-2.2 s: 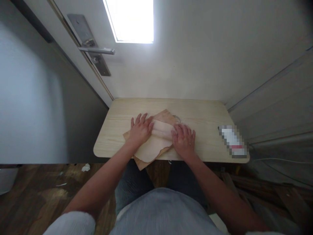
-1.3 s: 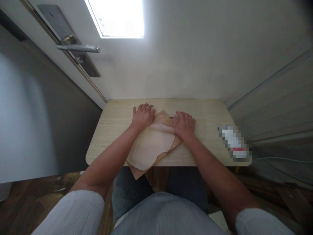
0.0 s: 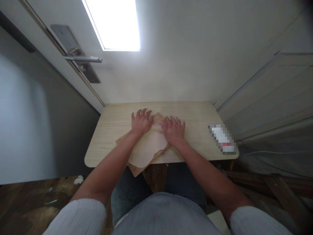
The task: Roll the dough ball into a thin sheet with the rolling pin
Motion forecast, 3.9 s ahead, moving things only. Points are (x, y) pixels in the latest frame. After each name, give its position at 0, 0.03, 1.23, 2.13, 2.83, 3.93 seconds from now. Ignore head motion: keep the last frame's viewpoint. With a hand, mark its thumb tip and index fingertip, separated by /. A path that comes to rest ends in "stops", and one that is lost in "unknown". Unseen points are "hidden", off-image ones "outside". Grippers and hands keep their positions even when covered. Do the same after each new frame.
wooden rolling pin: (157, 127) (158, 127) (159, 124) (156, 129) (162, 122) (145, 137)
left hand: (152, 116)/(151, 111) (153, 116)/(151, 111) (155, 108)/(152, 108) (151, 117)/(149, 112) (160, 96)/(159, 98) (131, 133)/(130, 127)
right hand: (163, 124)/(166, 118) (163, 124)/(166, 118) (165, 117)/(167, 113) (159, 131)/(165, 120) (161, 120)/(164, 118) (152, 140)/(153, 135)

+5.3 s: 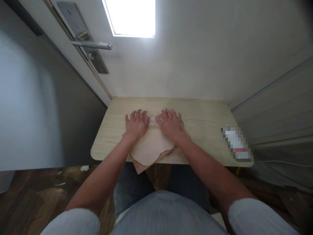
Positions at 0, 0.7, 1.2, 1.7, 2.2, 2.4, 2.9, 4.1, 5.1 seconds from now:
wooden rolling pin: (154, 123) (159, 132) (159, 120) (161, 125) (163, 128) (162, 135) (167, 137) (167, 122) (168, 124)
left hand: (148, 118)/(147, 112) (151, 131)/(149, 120) (156, 110)/(154, 104) (152, 117)/(151, 110) (136, 135)/(133, 130) (137, 141)/(131, 135) (159, 129)/(159, 122) (162, 102)/(160, 103) (164, 112)/(162, 108)
right hand: (157, 118)/(162, 111) (161, 137)/(169, 125) (164, 112)/(169, 106) (161, 126)/(164, 120) (172, 137)/(172, 132) (175, 144)/(175, 138) (172, 141)/(177, 131) (174, 111)/(177, 108) (175, 119)/(180, 114)

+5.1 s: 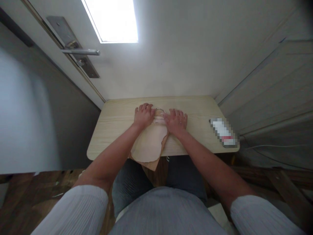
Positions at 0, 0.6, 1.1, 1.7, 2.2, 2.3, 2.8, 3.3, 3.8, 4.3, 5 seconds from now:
wooden rolling pin: (159, 121) (160, 128) (161, 141) (157, 128) (158, 142) (158, 143) (153, 133) (154, 127) (188, 119) (190, 122) (190, 122)
left hand: (155, 110)/(153, 107) (155, 122)/(153, 115) (154, 149)/(152, 135) (151, 129)/(149, 121) (152, 148)/(149, 136) (151, 149)/(149, 138) (133, 158)/(132, 149) (130, 158)/(131, 154) (135, 123)/(135, 124) (138, 122)/(136, 122) (143, 128)/(140, 128)
right hand: (165, 115)/(170, 110) (166, 128)/(171, 120) (168, 152)/(172, 139) (164, 125)/(164, 118) (165, 150)/(167, 140) (166, 151)/(166, 142) (167, 141)/(166, 135) (166, 134)/(165, 129) (192, 127)/(195, 123) (162, 124)/(163, 121) (156, 130)/(156, 125)

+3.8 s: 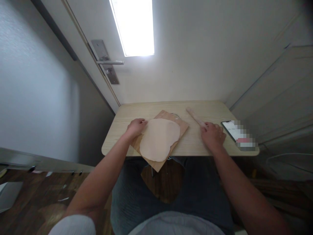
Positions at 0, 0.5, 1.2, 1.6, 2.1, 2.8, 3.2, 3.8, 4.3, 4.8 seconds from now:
pale dough sheet: (158, 138) (159, 138) (158, 139) (157, 141) (157, 138) (161, 129) (156, 134) (156, 139) (155, 140) (162, 140)
left hand: (147, 123)/(146, 124) (150, 121)/(148, 121) (157, 121)/(154, 122) (152, 125)/(147, 125) (147, 118)/(143, 118) (142, 129)/(142, 128) (136, 134)/(137, 134) (136, 138)/(139, 136) (137, 136)/(138, 136) (143, 136)/(144, 136)
right hand: (204, 127)/(206, 124) (172, 124)/(173, 121) (167, 129)/(167, 125) (169, 132)/(171, 135) (170, 127)/(171, 130) (166, 142)/(161, 139) (150, 154)/(148, 150) (168, 126)/(170, 120) (170, 124)/(170, 125) (179, 124)/(179, 126)

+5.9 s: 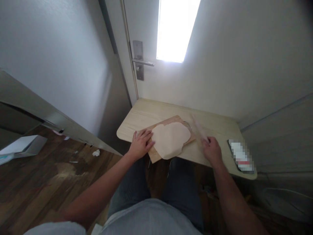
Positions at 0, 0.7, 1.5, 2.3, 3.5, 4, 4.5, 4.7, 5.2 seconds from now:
wooden rolling pin: (201, 131) (161, 140) (158, 136) (163, 135) (172, 128) (175, 128) (179, 130) (180, 131) (181, 133)
pale dough sheet: (170, 139) (170, 139) (170, 139) (170, 139) (170, 127) stops
wooden cutting board: (166, 137) (166, 137) (166, 137) (166, 137) (169, 131) (171, 129) stops
left hand: (154, 143)/(154, 135) (149, 133)/(150, 128) (148, 130)/(148, 128) (146, 131)/(146, 131) (172, 158)/(166, 143) (170, 131)/(168, 129) (173, 118)/(174, 112) (176, 117)/(178, 111) (177, 121)/(177, 115)
right hand: (203, 139)/(204, 139) (169, 142)/(168, 136) (165, 132)/(166, 126) (173, 142)/(173, 137) (180, 135)/(181, 132) (185, 132)/(185, 128) (189, 126)/(191, 122) (188, 126)/(192, 122) (189, 128)/(194, 125)

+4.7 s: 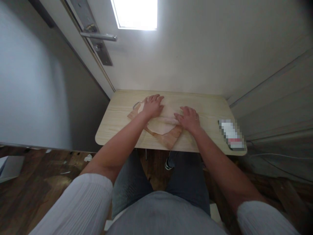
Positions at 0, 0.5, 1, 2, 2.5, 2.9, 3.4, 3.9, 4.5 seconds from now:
wooden rolling pin: (169, 120) (170, 123) (170, 127) (171, 125) (172, 127) (171, 122) (174, 132) (170, 120) (173, 127)
left hand: (162, 107)/(163, 99) (164, 111)/(162, 104) (164, 120)/(162, 112) (163, 119)/(162, 112) (164, 122)/(163, 114) (163, 115)/(162, 108) (166, 131)/(165, 121) (163, 111)/(163, 104) (165, 124)/(164, 115)
right hand: (176, 114)/(180, 108) (178, 117)/(183, 112) (179, 125)/(184, 120) (180, 124)/(184, 118) (181, 127)/(185, 121) (180, 118)/(183, 113) (181, 137)/(187, 127) (178, 114)/(183, 108) (180, 129)/(187, 120)

